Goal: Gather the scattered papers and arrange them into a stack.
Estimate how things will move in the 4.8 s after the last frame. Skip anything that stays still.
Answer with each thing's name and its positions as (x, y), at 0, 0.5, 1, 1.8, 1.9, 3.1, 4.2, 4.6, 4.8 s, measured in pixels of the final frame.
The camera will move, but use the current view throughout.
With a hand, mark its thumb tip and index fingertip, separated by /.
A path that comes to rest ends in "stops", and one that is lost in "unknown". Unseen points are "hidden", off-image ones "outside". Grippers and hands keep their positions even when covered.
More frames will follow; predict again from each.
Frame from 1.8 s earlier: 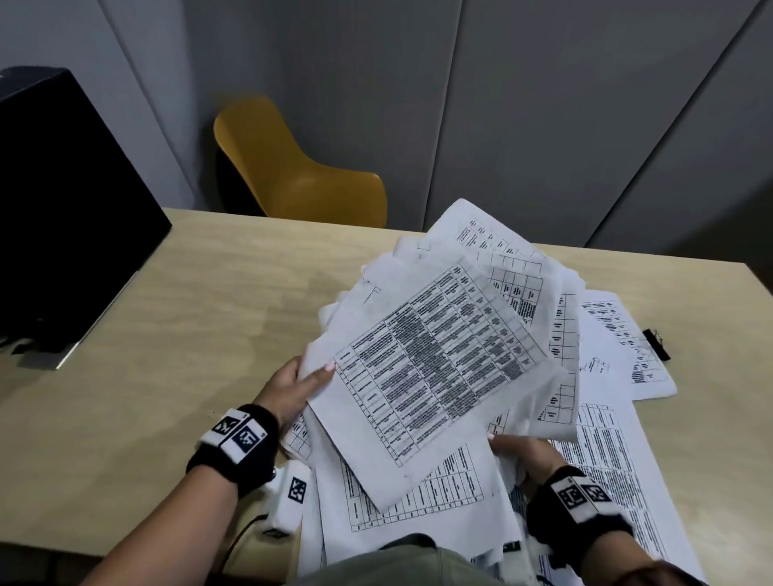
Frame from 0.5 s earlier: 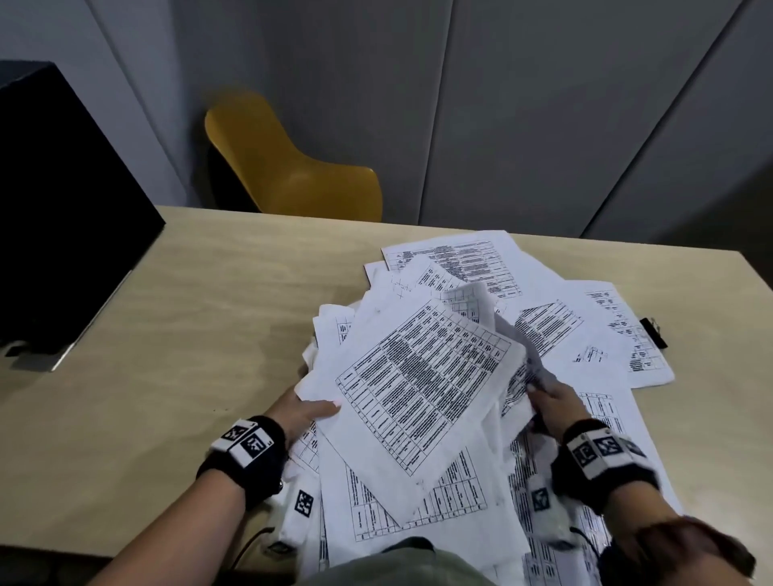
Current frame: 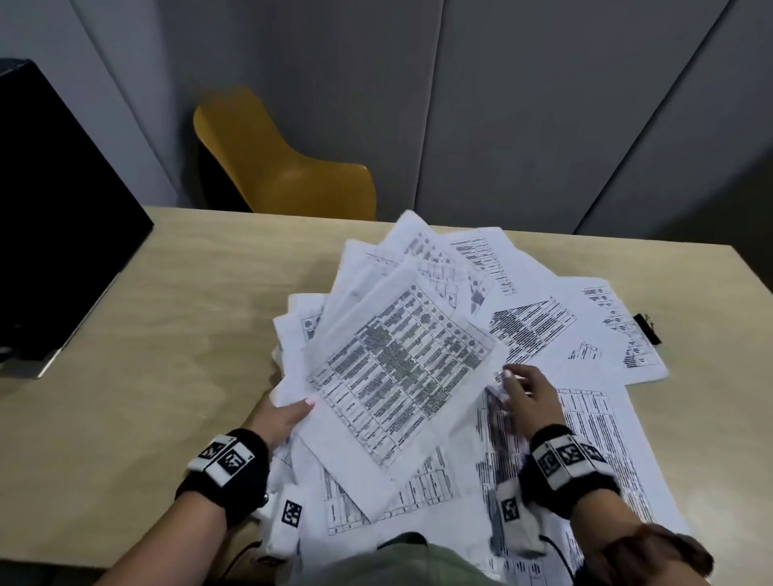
stack of printed papers: (393, 381) (365, 367) (368, 368) (425, 392) (421, 390) (422, 396) (420, 400) stops
bunch of loose printed sheets: (537, 332) (527, 338) (508, 406) (553, 420) (552, 420) (621, 401) (616, 374) (638, 321) (653, 264)
left hand: (312, 403)/(313, 389) (285, 397)/(283, 386) (291, 397)/(288, 386) (340, 400)/(339, 393) (340, 400)/(338, 392) (343, 406)/(340, 405) (346, 409)/(350, 396) stops
right hand: (503, 375)/(502, 372) (511, 366)/(563, 372) (517, 466)/(535, 441) (553, 438)/(600, 433) (534, 451)/(587, 430) (672, 461)/(681, 451) (677, 438)/(678, 415) (734, 359)/(744, 336) (740, 317)/(762, 310)

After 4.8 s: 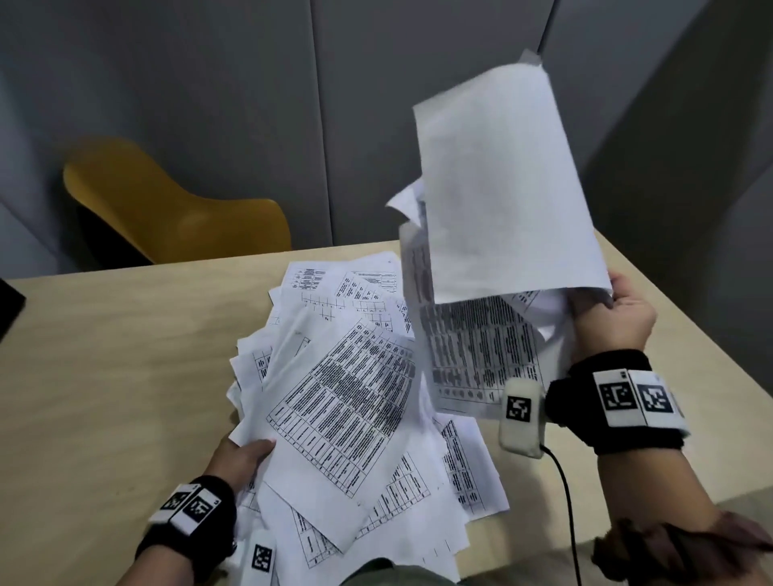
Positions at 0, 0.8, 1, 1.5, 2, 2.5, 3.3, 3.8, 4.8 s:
stack of printed papers: (348, 417) (342, 507) (342, 445) (355, 421) (358, 432) (349, 440) (334, 422) (330, 424) (326, 434)
bunch of loose printed sheets: (495, 248) (455, 262) (425, 302) (386, 352) hidden hidden hidden hidden hidden
bunch of loose printed sheets: (499, 304) (499, 304) (499, 304) (499, 304) (499, 304) (499, 304) (482, 318) (476, 343) (474, 359)
left hand: (276, 445)/(274, 430) (278, 439)/(275, 427) (274, 436)/(274, 431) (280, 446)/(276, 428) (280, 413)/(273, 412) (285, 438)/(269, 411) (262, 439)/(256, 422) stops
right hand: (568, 277)/(576, 268) (459, 321)/(472, 319) (448, 364)/(456, 356) (428, 389)/(432, 390) (433, 423)/(434, 408) (425, 415)/(427, 401) (452, 375)/(471, 354) (489, 372)/(515, 360) (472, 399)/(487, 399)

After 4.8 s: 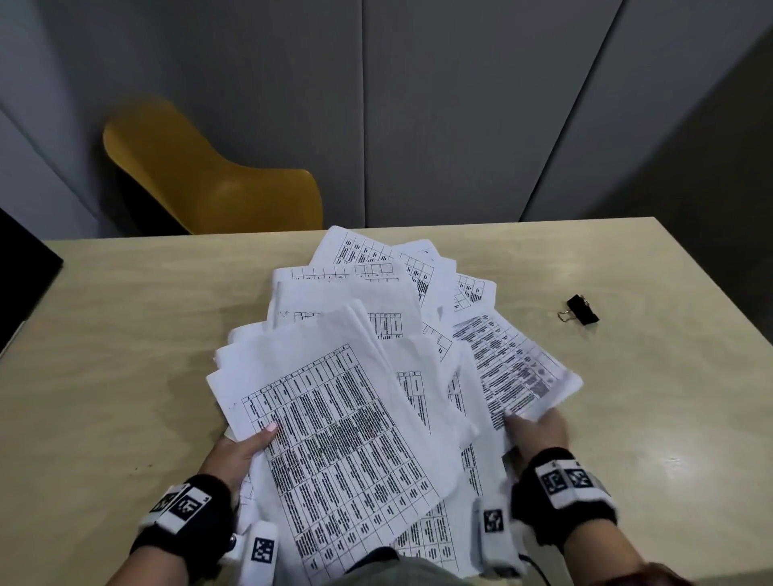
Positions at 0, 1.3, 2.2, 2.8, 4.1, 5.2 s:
stack of printed papers: (344, 429) (359, 435) (363, 444) (360, 444) (324, 385) (330, 385)
bunch of loose printed sheets: (510, 369) (509, 425) (554, 433) (612, 335) hidden hidden
bunch of loose printed sheets: (457, 284) (457, 284) (457, 284) (457, 284) (492, 314) (490, 327)
left hand: (275, 428)/(271, 409) (288, 418)/(278, 408) (293, 420)/(267, 410) (292, 422)/(287, 420) (262, 422)/(261, 412) (278, 405)/(270, 406)
right hand: (503, 412)/(520, 413) (542, 428)/(533, 425) (638, 409)/(619, 389) outside/(763, 343) (488, 351)/(489, 336) (542, 366)/(573, 334)

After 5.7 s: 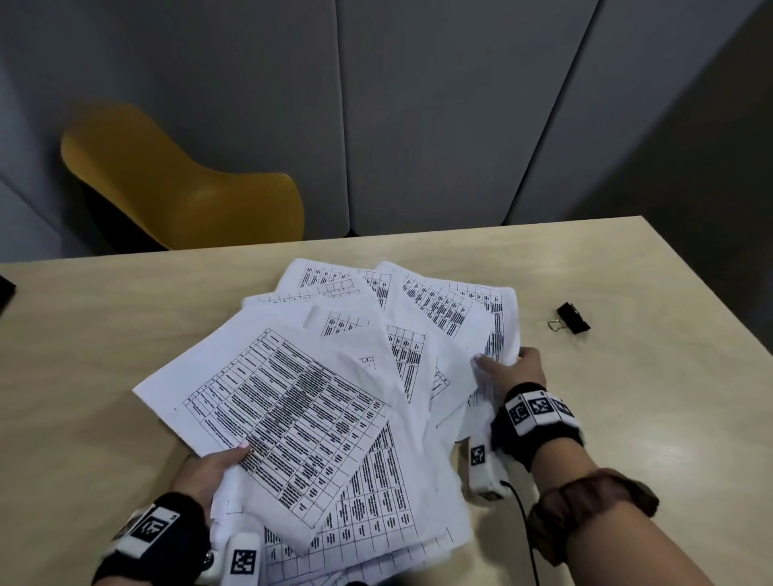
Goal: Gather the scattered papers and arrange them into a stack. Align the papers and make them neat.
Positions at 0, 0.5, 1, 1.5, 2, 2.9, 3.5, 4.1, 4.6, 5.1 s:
stack of printed papers: (314, 417) (312, 414) (315, 421) (312, 427) (314, 424) (307, 424) (365, 432) (372, 430) (396, 234) (373, 290)
bunch of loose printed sheets: (461, 338) (461, 340) (476, 381) (471, 391) (464, 379) (595, 219) (392, 407) hidden hidden hidden
left hand: (263, 427)/(247, 444) (257, 442)/(245, 444) (252, 441)/(244, 448) (253, 445)/(244, 442) (253, 447)/(245, 441) (242, 448)/(242, 456) (264, 459)/(270, 465) (312, 446)/(302, 437) (269, 357)/(231, 312) (269, 388)/(254, 363)
right hand: (479, 356)/(508, 353) (467, 387)/(491, 382) (527, 396)/(544, 395) (530, 443)/(520, 443) (459, 426)/(479, 411) (603, 317)/(600, 326) (473, 421)/(475, 401) (453, 444)/(458, 428) (471, 359)/(490, 328) (451, 383)/(467, 360)

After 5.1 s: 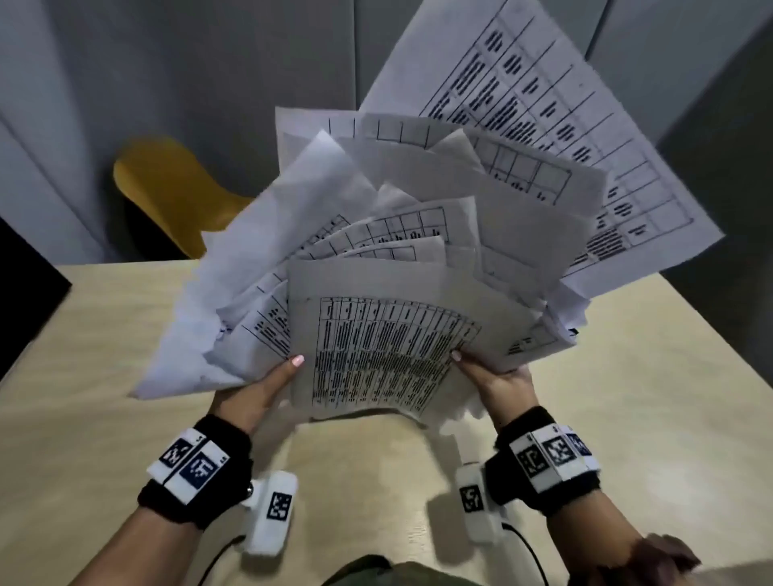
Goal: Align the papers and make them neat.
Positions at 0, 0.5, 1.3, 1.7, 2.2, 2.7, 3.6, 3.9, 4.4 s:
stack of printed papers: (386, 278) (385, 297) (385, 330) (384, 325) (380, 329) (375, 349) (368, 333) stops
left hand: (300, 353)/(287, 336) (303, 351)/(301, 341) (304, 368)/(288, 324) (317, 344)/(308, 330) (309, 367)/(302, 324) (301, 358)/(285, 344) (279, 362)/(272, 313) (185, 306)/(208, 288) (240, 355)/(238, 350)
right hand: (449, 357)/(463, 338) (445, 362)/(462, 344) (456, 357)/(466, 328) (439, 344)/(448, 321) (445, 351)/(456, 315) (447, 354)/(460, 322) (435, 361)/(462, 323) (439, 347)/(454, 320) (447, 339)/(443, 318)

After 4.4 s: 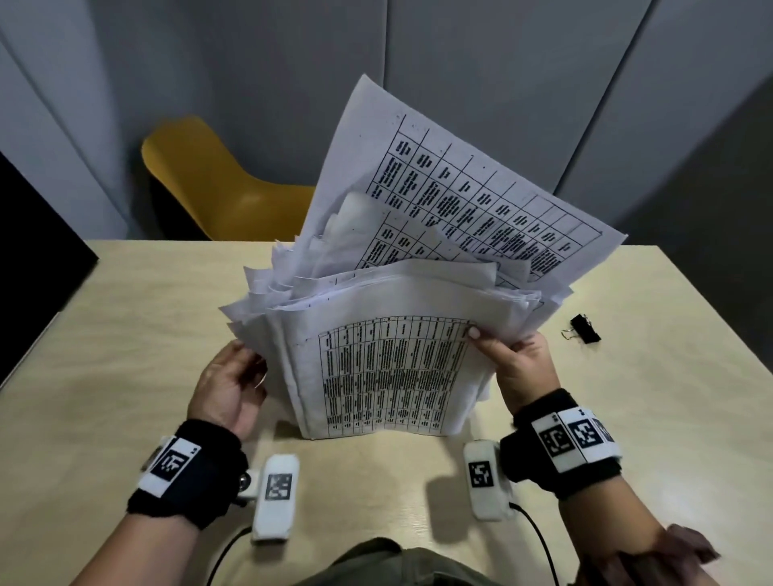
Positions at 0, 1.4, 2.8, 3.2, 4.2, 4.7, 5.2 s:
stack of printed papers: (393, 326) (401, 317) (379, 348) (383, 350) (383, 358) (380, 367) (386, 342)
left hand: (262, 338)/(261, 333) (336, 316)/(324, 285) (319, 350)/(303, 322) (327, 345)/(305, 307) (298, 316)/(276, 264) (305, 319)/(243, 248) (331, 337)/(310, 296)
right hand: (475, 337)/(470, 315) (466, 333)/(468, 323) (433, 357)/(438, 323) (441, 343)/(449, 312) (465, 320)/(484, 269) (442, 349)/(456, 299) (439, 345)/(444, 321)

